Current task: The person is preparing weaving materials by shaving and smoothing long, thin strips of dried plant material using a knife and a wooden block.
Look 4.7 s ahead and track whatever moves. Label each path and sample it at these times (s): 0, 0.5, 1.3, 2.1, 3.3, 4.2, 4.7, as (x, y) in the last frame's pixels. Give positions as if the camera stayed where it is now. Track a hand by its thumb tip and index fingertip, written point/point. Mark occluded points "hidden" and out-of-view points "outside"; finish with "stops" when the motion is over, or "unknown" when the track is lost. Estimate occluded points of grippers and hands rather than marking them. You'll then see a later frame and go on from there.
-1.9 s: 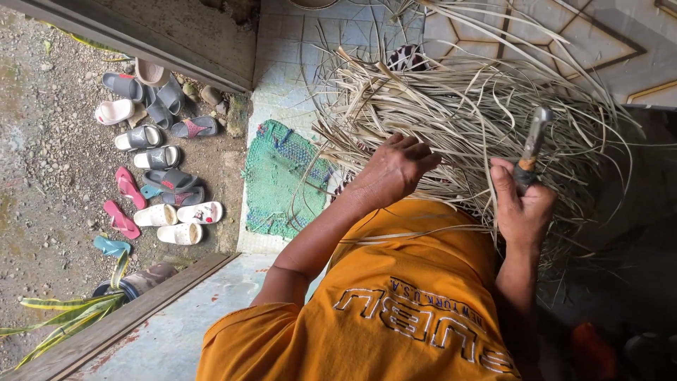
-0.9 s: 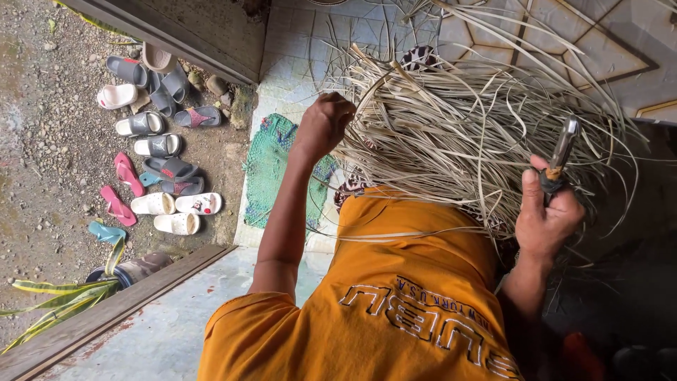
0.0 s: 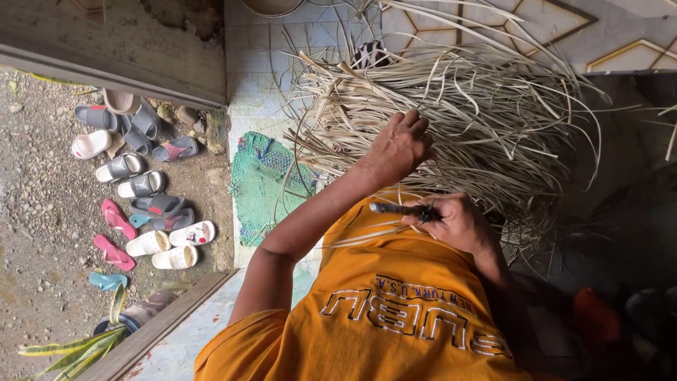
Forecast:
knife with taped handle: (410, 211) (495, 159) (610, 113) (543, 108) (504, 103) (558, 107) (588, 90)
long dried plant strip: (402, 190) (446, 150) (472, 137) (496, 136) (470, 134) (489, 133) (493, 114)
left hand: (437, 153)/(428, 145) (450, 156)/(444, 154) (406, 135)/(400, 140) (501, 159)/(498, 157) (465, 154)/(463, 156) (472, 145)/(480, 143) (449, 108)/(457, 110)
right hand: (413, 221)/(412, 214) (452, 152)/(455, 145) (573, 109)/(566, 142) (500, 112)/(520, 130) (477, 108)/(478, 128) (529, 111)/(501, 133) (553, 91)/(537, 130)

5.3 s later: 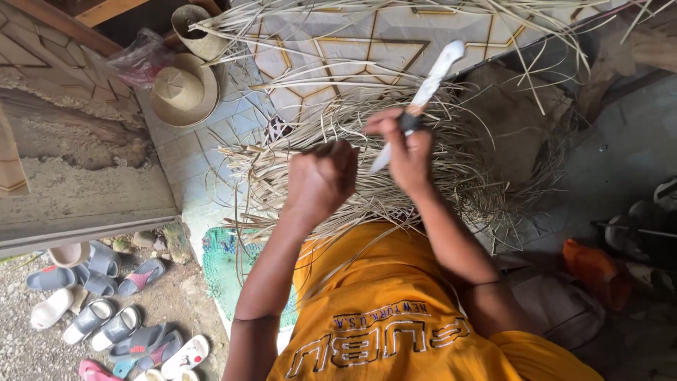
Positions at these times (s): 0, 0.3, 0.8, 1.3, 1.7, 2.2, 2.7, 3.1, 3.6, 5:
knife with taped handle: (414, 111) (384, 108) (457, 72) (393, 94) (436, 75) (580, 64) (584, 83) (415, 102) (518, 95) (507, 63)
long dried plant strip: (362, 138) (362, 140) (333, 122) (372, 126) (382, 110) (404, 117) (257, 120) (398, 140) (361, 114) (374, 87)
left hand: (348, 152)/(342, 160) (358, 158)/(354, 166) (230, 152)/(237, 154) (368, 142)/(365, 143) (343, 135)/(342, 146) (261, 138)/(266, 146) (325, 143)/(332, 142) (382, 155)/(381, 162) (211, 100)/(234, 103) (308, 118)/(306, 122)
right hand: (387, 115)/(370, 126) (353, 118)/(362, 150) (432, 80)/(437, 115) (364, 100)/(383, 119) (419, 81)/(422, 107) (558, 64)/(559, 92) (555, 86)/(549, 91) (388, 120)/(402, 149) (497, 105)/(498, 122) (470, 72)/(446, 89)

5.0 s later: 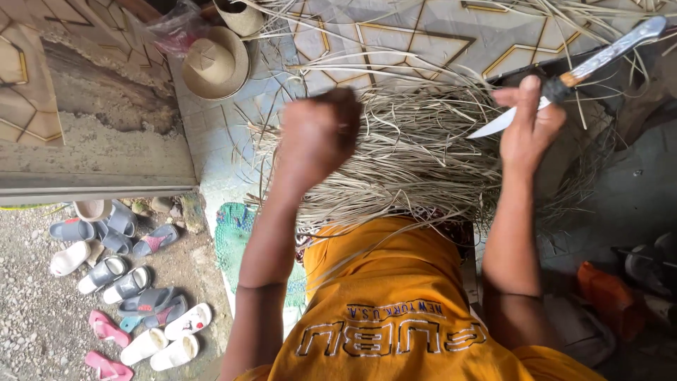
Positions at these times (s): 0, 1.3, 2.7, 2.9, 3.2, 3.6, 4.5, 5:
knife with taped handle: (564, 83) (492, 84) (456, 115) (452, 100) (500, 111) (613, 134) (559, 91) (614, 148)
long dried plant strip: (423, 90) (303, 107) (442, 158) (427, 148) (388, 111) (383, 85) (388, 99) (540, 71)
left hand: (355, 112)/(352, 116) (431, 138)/(428, 135) (419, 172)/(416, 177) (406, 158)/(403, 160) (294, 89)/(294, 102) (49, 88)/(72, 89) (267, 81)/(261, 90) (132, 85)/(143, 83)
right hand: (523, 87)/(492, 101) (468, 78)/(458, 116) (433, 129)/(428, 157) (423, 114)/(429, 153) (478, 116)/(480, 138) (586, 127)/(568, 155) (525, 94)/(518, 113) (609, 126)/(581, 148)

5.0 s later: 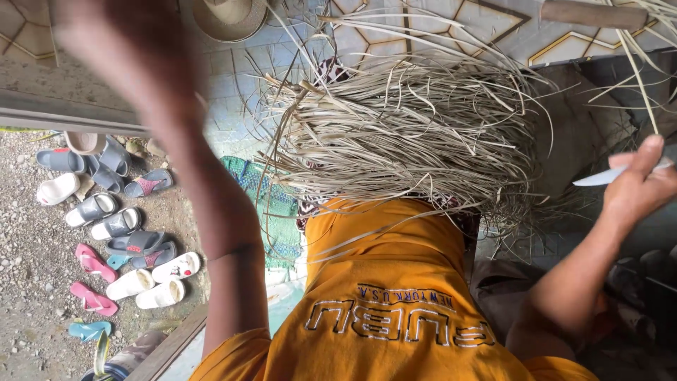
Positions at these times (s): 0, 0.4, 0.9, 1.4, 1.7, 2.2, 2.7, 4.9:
knife with taped handle: (656, 167) (557, 85) (622, 174) (545, 120) (469, 104) (410, 100) (410, 188) hidden
long dried plant strip: (633, 69) (230, 94) (222, 60) hidden hidden hidden hidden hidden
long dried plant strip: hidden hidden hidden (307, 89) (308, 88) (351, 120) (289, 171) (443, 109)
left hand: (148, 2)/(163, 1) (474, 163)/(487, 149) outside (284, 102)/(282, 104) (300, 107)/(303, 110) (279, 95)/(271, 86) (288, 184)/(312, 168) (191, 113)/(194, 104)
right hand: (658, 143)/(618, 162) (530, 110)/(506, 130) (630, 174)/(623, 164) (534, 112)/(531, 102) (441, 120)/(434, 122) (385, 110)/(388, 122) (366, 179)/(358, 169) unknown

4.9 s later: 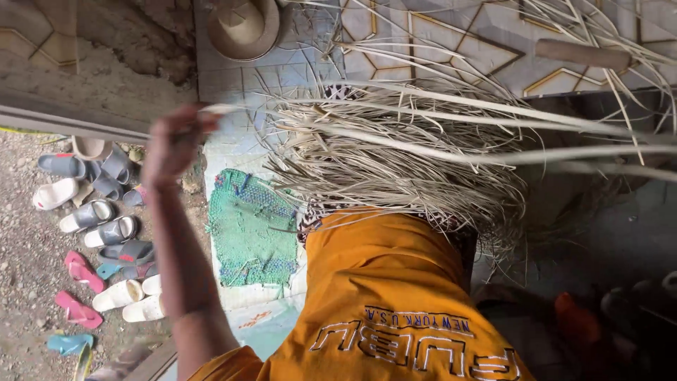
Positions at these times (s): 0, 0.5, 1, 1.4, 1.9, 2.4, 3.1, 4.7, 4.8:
knife with taped handle: hidden outside (502, 50) (512, 50) stops
flat wooden block: (583, 55) (583, 55) (583, 55) (598, 57) (591, 63) (614, 28) (484, 59) (594, 147) (570, 151)
long dried plant strip: (455, 143) (502, 169) (478, 176) (483, 180) (475, 179) (491, 158) (427, 166) (441, 165) (438, 167)
left hand: (210, 127)/(215, 118) (442, 137)/(447, 145) (442, 168)/(443, 153) (435, 162)/(437, 152) (436, 160)/(441, 142) (416, 141)/(422, 142) (334, 75)/(345, 68) (378, 177)/(373, 169) (372, 189)/(366, 171)

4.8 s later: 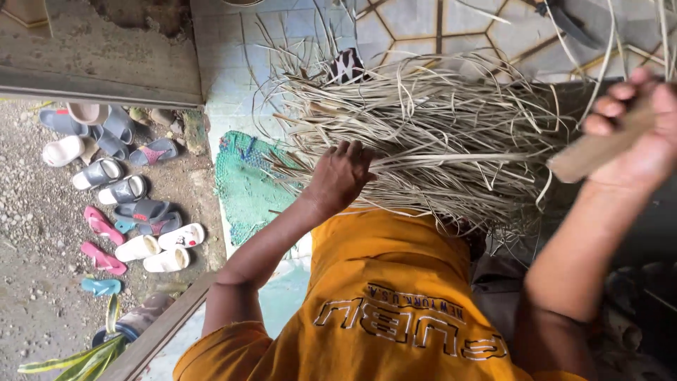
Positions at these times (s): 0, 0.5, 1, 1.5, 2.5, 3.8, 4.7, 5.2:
flat wooden block: (605, 143) (536, 195) (573, 214) (561, 218) (532, 177) (533, 198) (528, 186) (533, 191)
long dried plant strip: (450, 159) (455, 159) (466, 149) (491, 151) (539, 166) (620, 210) (511, 154) (534, 157)
left hand: (377, 179)/(370, 158) (369, 170)/(364, 159) (377, 162)/(376, 145) (411, 167)/(402, 159) (460, 196)/(465, 202) (455, 207)/(462, 221) (463, 189)/(462, 202) (459, 199)/(465, 208)
right hand: (669, 91)/(647, 71) (560, 167)/(539, 148) (595, 191)/(577, 177) (581, 213)/(510, 197) (514, 192)/(514, 172) (508, 198)/(546, 186) (489, 186)/(568, 161) (484, 188)/(545, 174)

